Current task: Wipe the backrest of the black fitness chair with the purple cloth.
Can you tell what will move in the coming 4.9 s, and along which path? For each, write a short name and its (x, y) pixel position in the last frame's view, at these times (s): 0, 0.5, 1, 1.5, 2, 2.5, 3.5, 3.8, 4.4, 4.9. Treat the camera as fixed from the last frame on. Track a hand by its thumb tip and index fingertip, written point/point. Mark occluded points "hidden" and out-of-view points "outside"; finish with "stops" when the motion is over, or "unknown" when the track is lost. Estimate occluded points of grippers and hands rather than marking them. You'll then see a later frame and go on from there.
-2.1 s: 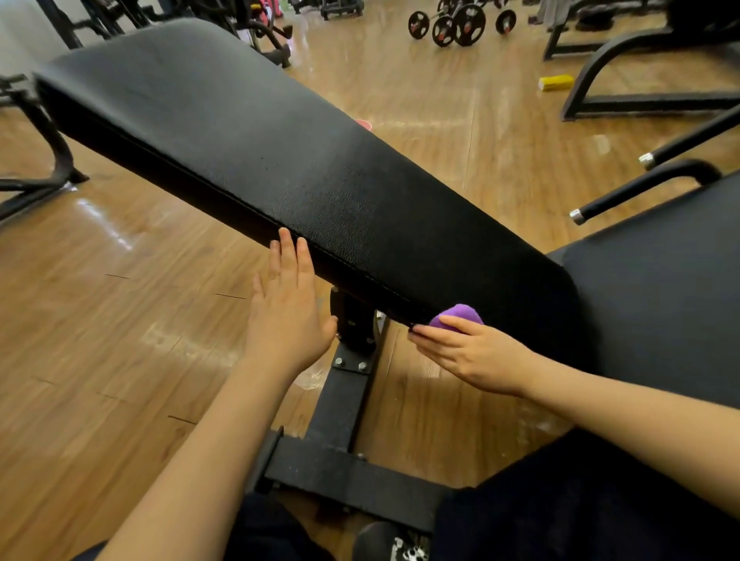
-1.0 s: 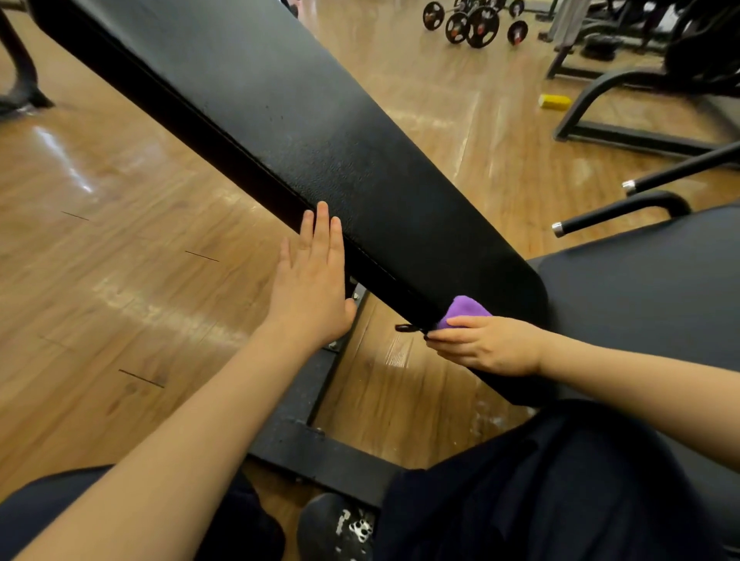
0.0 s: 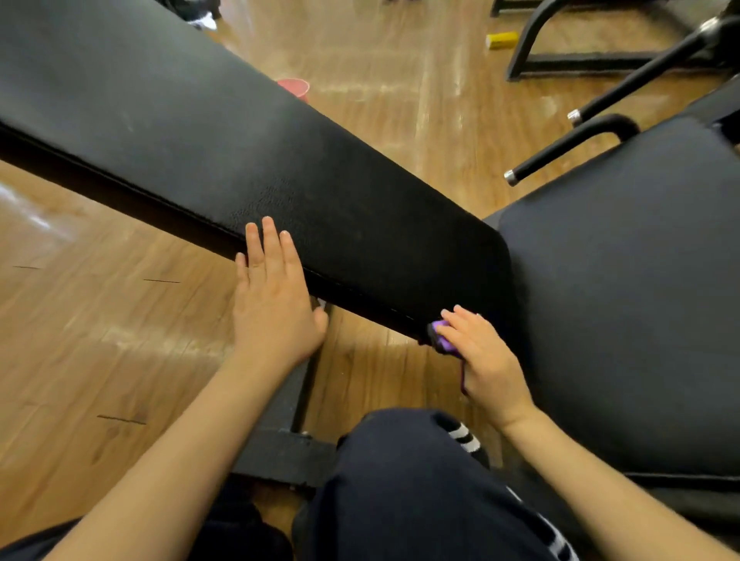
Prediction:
purple cloth: (445, 339) (441, 331) (439, 344) (476, 360) (450, 343) (462, 323) (410, 304) (507, 351) (499, 361) (446, 321)
left hand: (321, 296)/(277, 220) (323, 304)/(280, 226) (331, 307)/(279, 230) (332, 307)/(281, 228) (327, 309)/(283, 229) (335, 305)/(282, 227) (349, 291)/(279, 226) (352, 286)/(278, 227) stops
right hand: (450, 348)/(440, 319) (435, 337)/(440, 303) (443, 346)/(441, 317) (477, 364)/(477, 328) (445, 351)/(443, 312) (459, 305)/(467, 266) (402, 292)/(397, 253) (504, 330)/(509, 307) (497, 365)/(493, 322) (443, 328)/(438, 290)

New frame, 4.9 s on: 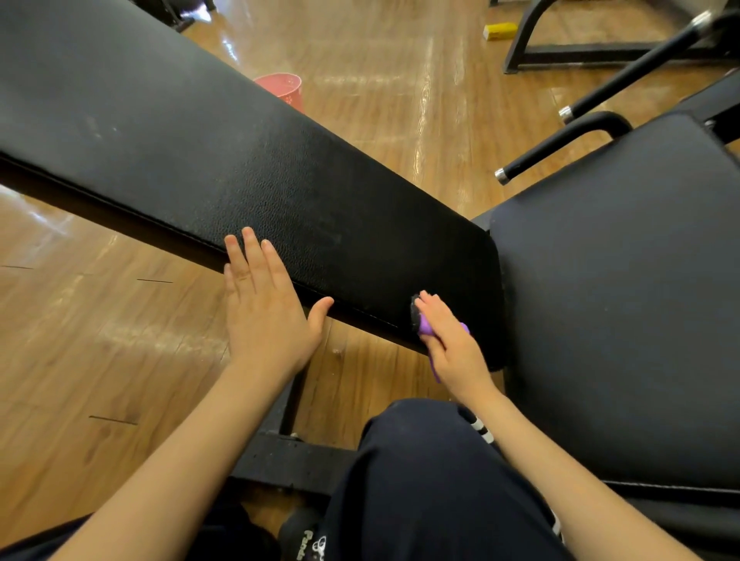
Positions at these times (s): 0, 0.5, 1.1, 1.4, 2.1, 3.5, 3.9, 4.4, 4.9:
purple cloth: (428, 326) (402, 268) (393, 232) (467, 246) (489, 236) (434, 192) (437, 197) (384, 167) (341, 143)
left hand: (327, 290)/(257, 233) (315, 233)/(271, 196) (317, 239)/(280, 209) (313, 240)/(280, 209) (310, 245)/(281, 209) (310, 247)/(283, 211) (311, 249)/(283, 213) (312, 250)/(285, 215) (313, 253)/(287, 222)
right hand: (425, 333)/(420, 295) (402, 266)/(393, 231) (391, 224)/(385, 194) (465, 252)/(460, 226) (477, 223)/(476, 232) (427, 192)/(422, 199) (430, 191)/(423, 196) (374, 156)/(372, 168) (317, 120)/(322, 135)

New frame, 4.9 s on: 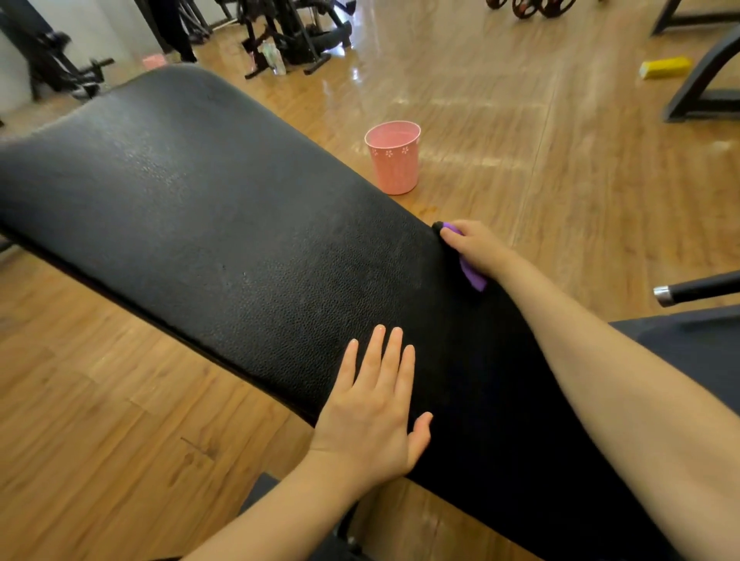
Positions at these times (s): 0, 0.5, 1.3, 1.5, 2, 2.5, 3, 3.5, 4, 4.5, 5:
purple cloth: (465, 259) (485, 269) (468, 259) (462, 259) (450, 250) (451, 245) (447, 245) (395, 202) (395, 204) (395, 202) (373, 186)
left hand: (416, 416)/(391, 358) (416, 416)/(392, 355) (417, 416)/(392, 357) (417, 414)/(393, 356) (418, 414)/(395, 357) (418, 417)/(396, 362) (421, 427)/(401, 374) (277, 292)/(256, 250) stops
right hand: (442, 231)/(444, 248) (457, 241)/(462, 261) (445, 226)/(448, 245) (441, 228)/(440, 252) (428, 230)/(429, 243) (437, 234)/(428, 235) (435, 231)/(427, 233) (374, 183)/(377, 197) (368, 179)/(371, 195) (364, 178)/(377, 193) (344, 163)/(352, 176)

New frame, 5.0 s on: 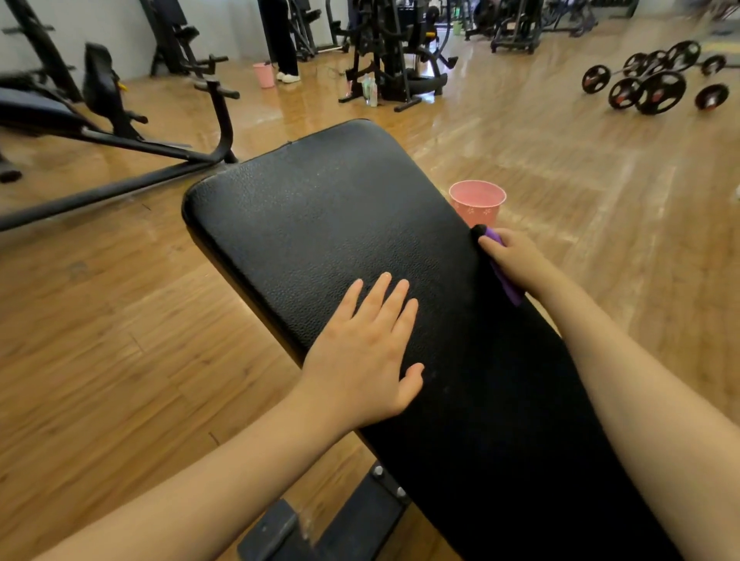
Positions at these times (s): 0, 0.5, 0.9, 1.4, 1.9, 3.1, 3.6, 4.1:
purple cloth: (499, 267) (452, 209) (447, 200) (450, 199) (447, 201) (530, 297) (580, 346) (646, 426)
left hand: (415, 363)/(396, 307) (415, 371)/(395, 320) (373, 268)/(352, 202) (368, 272)/(340, 225) (369, 273)/(342, 221) (371, 271)/(352, 208) (487, 461)/(461, 402) (485, 457)/(462, 397)
right hand: (479, 239)/(479, 251) (436, 183)/(433, 201) (425, 171)/(425, 189) (423, 172)/(424, 194) (422, 171)/(425, 191) (512, 289)/(505, 291) (570, 342)/(560, 353) (635, 422)/(628, 442)

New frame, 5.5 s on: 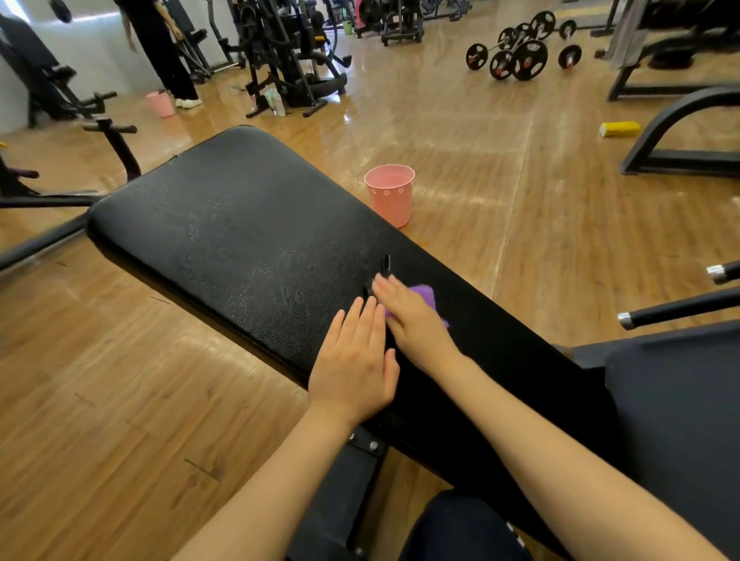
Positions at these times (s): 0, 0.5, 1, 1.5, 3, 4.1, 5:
purple cloth: (417, 302) (515, 398) (576, 447) (695, 443) outside outside (170, 423)
left hand: (386, 350)/(369, 316) (397, 355)/(371, 332) (527, 443)/(514, 385) (554, 457)/(532, 394) (551, 464)/(532, 397) (488, 520)/(484, 454) (129, 467)/(101, 425)
right hand: (385, 311)/(376, 278) (483, 395)/(487, 359) (559, 446)/(566, 410) (666, 452)/(648, 422) outside outside/(642, 531) (191, 425)/(151, 401)

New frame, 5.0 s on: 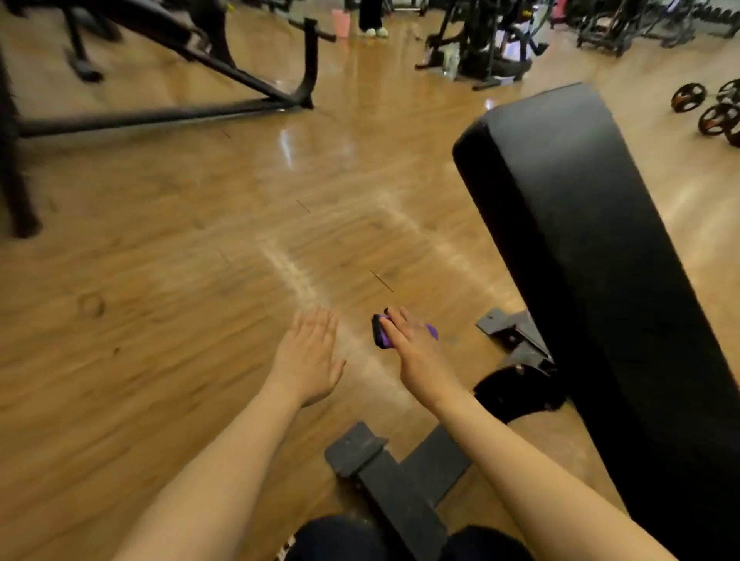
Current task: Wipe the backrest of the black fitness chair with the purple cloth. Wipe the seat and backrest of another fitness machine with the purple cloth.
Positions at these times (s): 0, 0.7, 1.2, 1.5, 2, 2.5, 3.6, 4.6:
purple cloth: (393, 332) outside outside outside outside outside outside outside
left hand: (347, 351)/(333, 303) outside unknown
right hand: (409, 344)/(385, 305) outside outside outside outside outside outside outside

